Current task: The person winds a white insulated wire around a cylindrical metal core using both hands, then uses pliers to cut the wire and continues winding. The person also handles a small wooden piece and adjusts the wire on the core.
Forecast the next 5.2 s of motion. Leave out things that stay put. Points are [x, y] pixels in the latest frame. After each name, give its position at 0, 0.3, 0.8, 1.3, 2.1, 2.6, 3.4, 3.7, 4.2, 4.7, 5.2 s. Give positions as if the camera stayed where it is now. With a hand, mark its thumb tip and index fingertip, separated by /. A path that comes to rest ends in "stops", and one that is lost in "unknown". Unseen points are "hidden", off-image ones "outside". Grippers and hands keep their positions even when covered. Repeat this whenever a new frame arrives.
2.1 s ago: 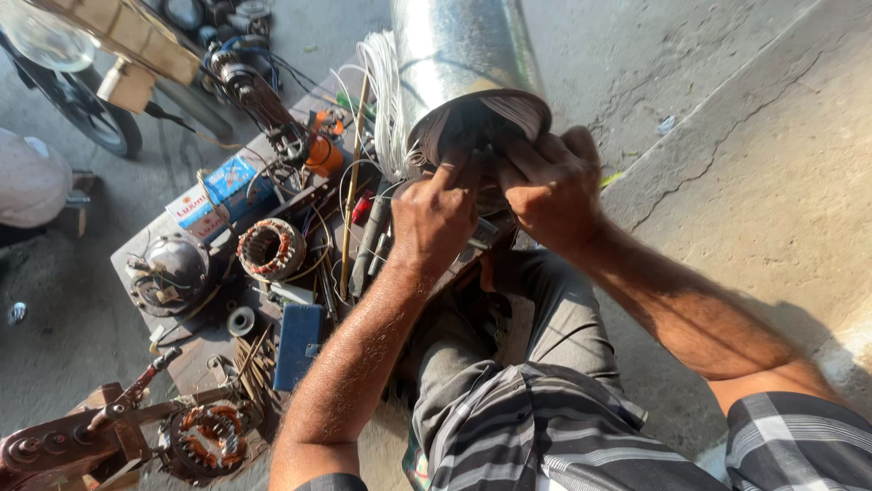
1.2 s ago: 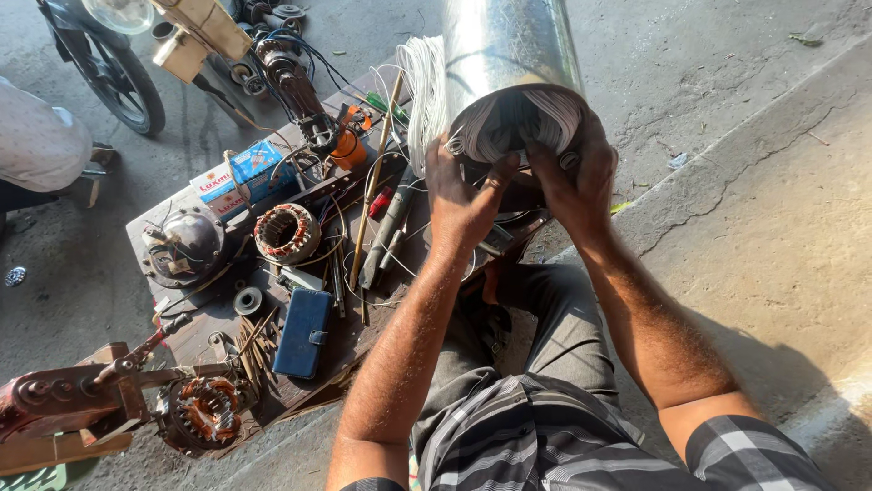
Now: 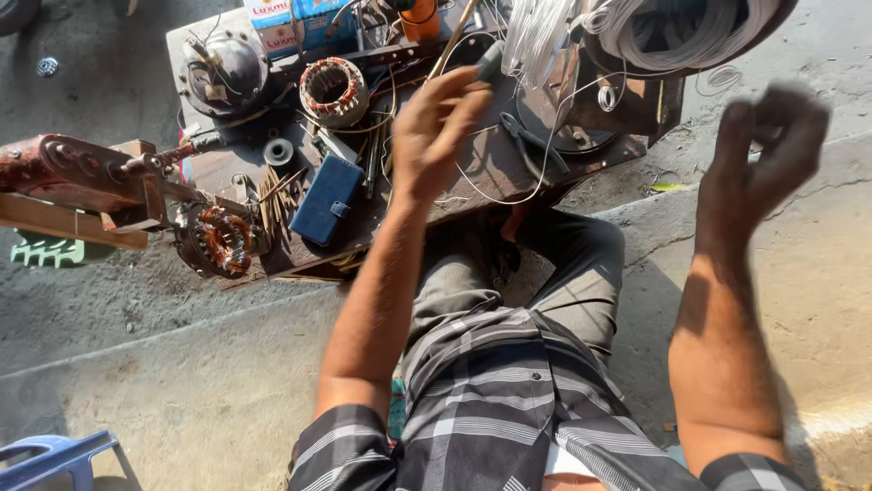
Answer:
metal cylindrical stator with white wire windings: [681, 25] [681, 25] [681, 25] [681, 25] outside outside outside outside outside outside outside
dark-handled pliers: [534, 147] [534, 147] [540, 162] [745, 234] outside outside outside outside outside outside outside
left hand: [479, 105]/[472, 73] [425, 174]/[422, 168] [490, 173]/[477, 141] [612, 103]/outside [708, 25]/outside [654, 98]/outside [655, 97]/outside [656, 97]/outside [655, 90]/outside [662, 113]/outside [683, 93]/outside
right hand: [724, 115]/[747, 102] [570, 174]/[587, 181] [527, 182]/[538, 183] [635, 250]/[633, 260] [783, 220]/[822, 220] [829, 96]/[862, 109] [845, 87]/[866, 86] [844, 93]/[866, 86] [829, 53]/[858, 58] [860, 27]/outside outside

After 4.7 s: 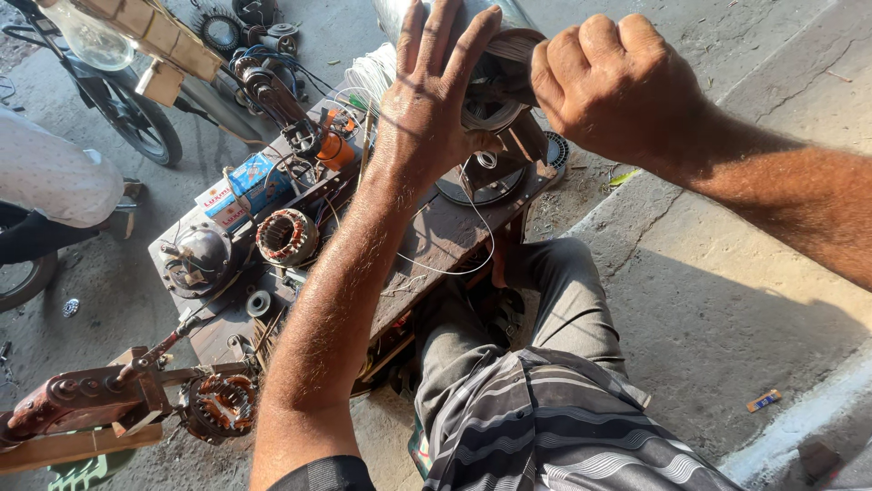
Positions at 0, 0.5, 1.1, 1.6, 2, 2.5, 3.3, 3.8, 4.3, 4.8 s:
dark-handled pliers: [518, 90] [536, 84] [544, 89] [554, 85] [559, 93] [552, 86] [542, 88] [549, 106] [552, 104] [559, 99]
left hand: [496, 153]/[491, 15] [502, 133]/[499, 13] [510, 134]/[498, 11] [460, 100]/[496, 22] [459, 101]/[496, 19] [512, 130]/[498, 12] [459, 104]/[490, 18] [451, 104]/[487, 22] [512, 129]/[493, 17] [460, 104]/[479, 23]
right hand: [550, 56]/[573, 41] [563, 64]/[577, 37] [592, 70]/[598, 51] [611, 49]/[618, 46] [607, 64]/[611, 54] [602, 51]/[613, 48] [596, 61]/[597, 45] [608, 92]/[611, 90] [609, 80]/[610, 69] [606, 66]/[614, 69]

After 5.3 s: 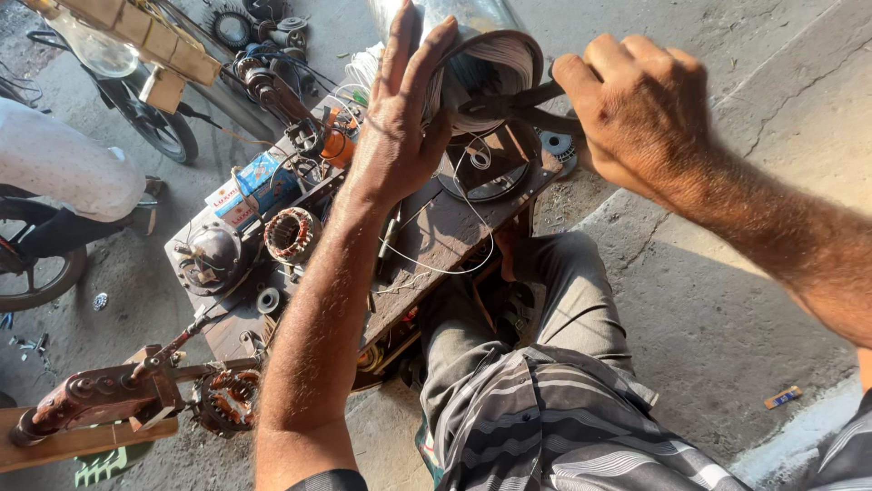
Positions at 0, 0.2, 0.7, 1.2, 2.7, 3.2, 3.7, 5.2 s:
metal cylindrical stator with white wire windings: [466, 38] [472, 42] [474, 46] [473, 44] [476, 59] [463, 56] [482, 59] [510, 89]
dark-handled pliers: [520, 108] [521, 135] [514, 155] [507, 156] [549, 195] [595, 301] [563, 356] [478, 263]
translucent white insulation strip: hidden hidden hidden hidden [426, 160] [406, 216] [424, 311] [360, 215]
left hand: [439, 115]/[443, 41] [444, 125]/[445, 45] [437, 129]/[438, 56] [427, 133]/[433, 58] [428, 118]/[421, 51] [429, 126]/[419, 54] [468, 118]/[393, 75] [366, 307]/[361, 301]
right hand: [599, 106]/[585, 82] [546, 137]/[572, 109] [528, 198]/[540, 182] [518, 200]/[538, 176] [558, 249]/[576, 232] [598, 350]/[618, 329] [584, 386]/[570, 362] [469, 265]/[473, 274]

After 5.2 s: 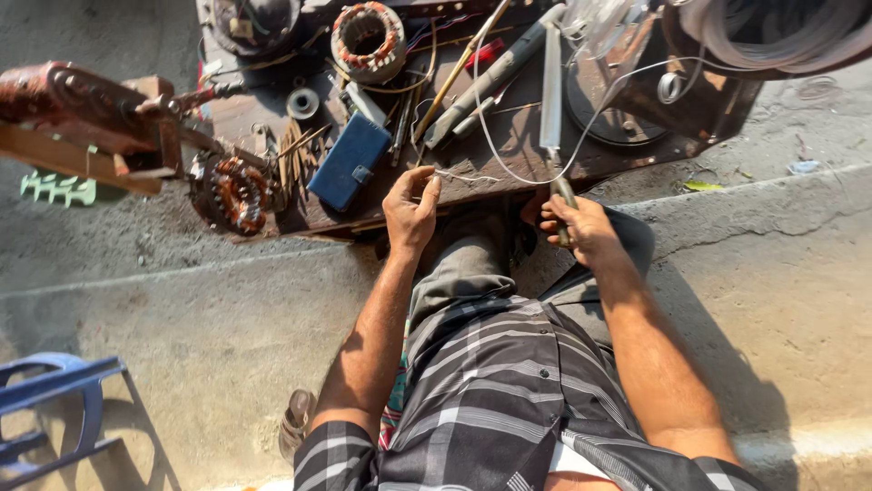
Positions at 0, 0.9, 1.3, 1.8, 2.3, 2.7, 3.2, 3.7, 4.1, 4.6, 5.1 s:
metal cylindrical stator with white wire windings: [770, 30] outside outside outside outside outside outside outside outside outside outside
dark-handled pliers: [563, 199] [616, 271] [697, 259] [764, 227] [753, 282] [732, 272] [824, 248] outside outside outside outside
translucent white insulation strip: [550, 87] [567, 115] stops
left hand: [437, 181]/[433, 170] outside outside [817, 45]/outside [673, 6]/outside [672, 100]/outside [783, 65]/outside [809, 104]/outside [782, 110]/outside [793, 93]/outside [809, 89]/outside
right hand: [554, 197]/[548, 206] [608, 291]/[596, 288] [671, 296]/[651, 284] [724, 277]/[711, 240] [717, 313]/[705, 293] [695, 302]/[690, 299] [784, 278]/[810, 274] outside outside outside outside

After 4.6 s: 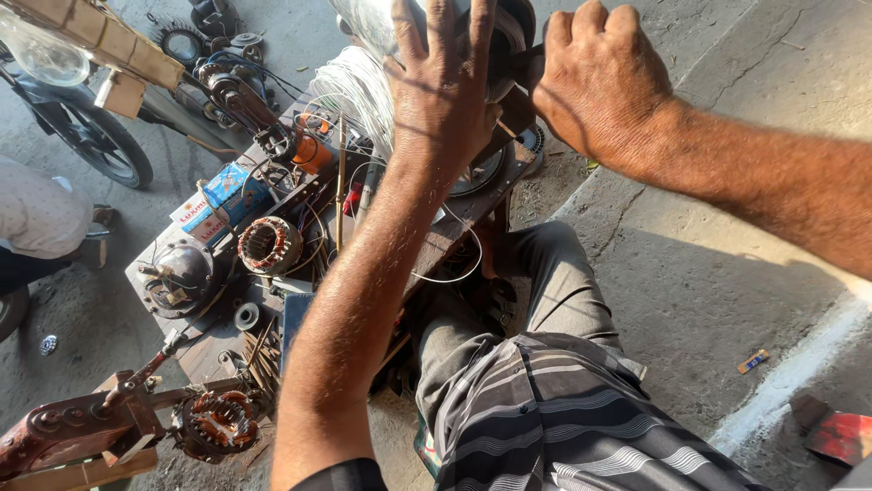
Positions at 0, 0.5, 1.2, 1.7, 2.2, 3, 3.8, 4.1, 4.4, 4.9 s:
metal cylindrical stator with white wire windings: [436, 34] [429, 22] [441, 21] [453, 22] [485, 76] [485, 76] [485, 76] [485, 76] [485, 76] [463, 62]
dark-handled pliers: [520, 65] [519, 75] [532, 68] [673, 195] [567, 251] [546, 286] [480, 236] [477, 209] [444, 208] [448, 206]
translucent cream insulation strip: hidden hidden hidden [570, 109] [467, 228] [458, 243] [408, 195] stops
left hand: [490, 106]/outside [493, 100]/outside [459, 105]/outside [490, 115]/outside unknown
right hand: [575, 86]/[595, 67] [546, 93]/[594, 49] [602, 66]/[615, 61] [722, 225]/[725, 212] [571, 269]/[578, 265] [542, 301]/[553, 306] [476, 250]/[481, 255] [480, 228]/[490, 219] [459, 221]/[463, 208] [518, 112]/[511, 107]

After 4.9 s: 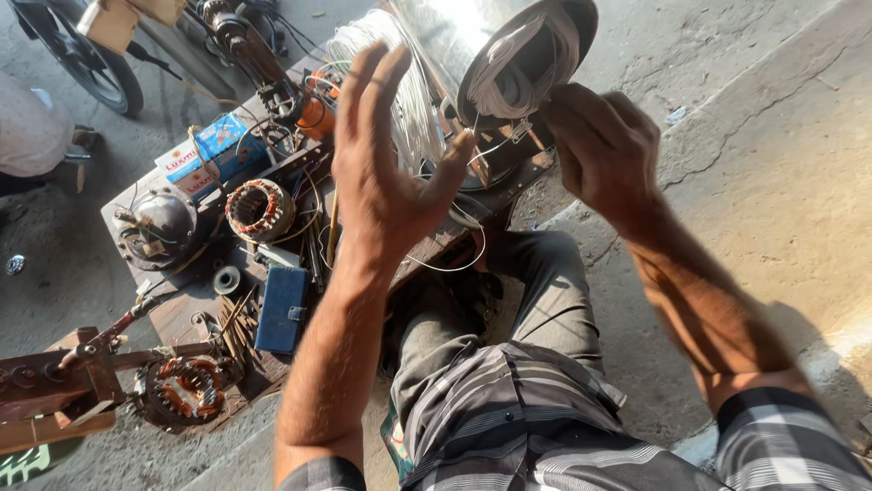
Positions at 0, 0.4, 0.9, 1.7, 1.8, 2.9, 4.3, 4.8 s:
metal cylindrical stator with white wire windings: [497, 44] [516, 32] [486, 50] [498, 63] [502, 60] [507, 67] stops
small thin wooden stick: [338, 265] [338, 265] [338, 265] [338, 265] [338, 265] [338, 265] [338, 265] [325, 231]
left hand: [464, 143]/[395, 72] [513, 79]/outside [459, 91]/outside [438, 100]/[392, 35] [371, 121]/[334, 87] [335, 263]/[328, 241] [332, 258]/[315, 255] [332, 256]/[327, 264]
right hand: [551, 115]/[544, 108] [539, 109]/[572, 62] [500, 134]/[490, 107] [491, 107]/[483, 95] [484, 112]/[476, 94] [491, 285]/[486, 259] [494, 321]/[485, 297] [495, 322]/[488, 299]

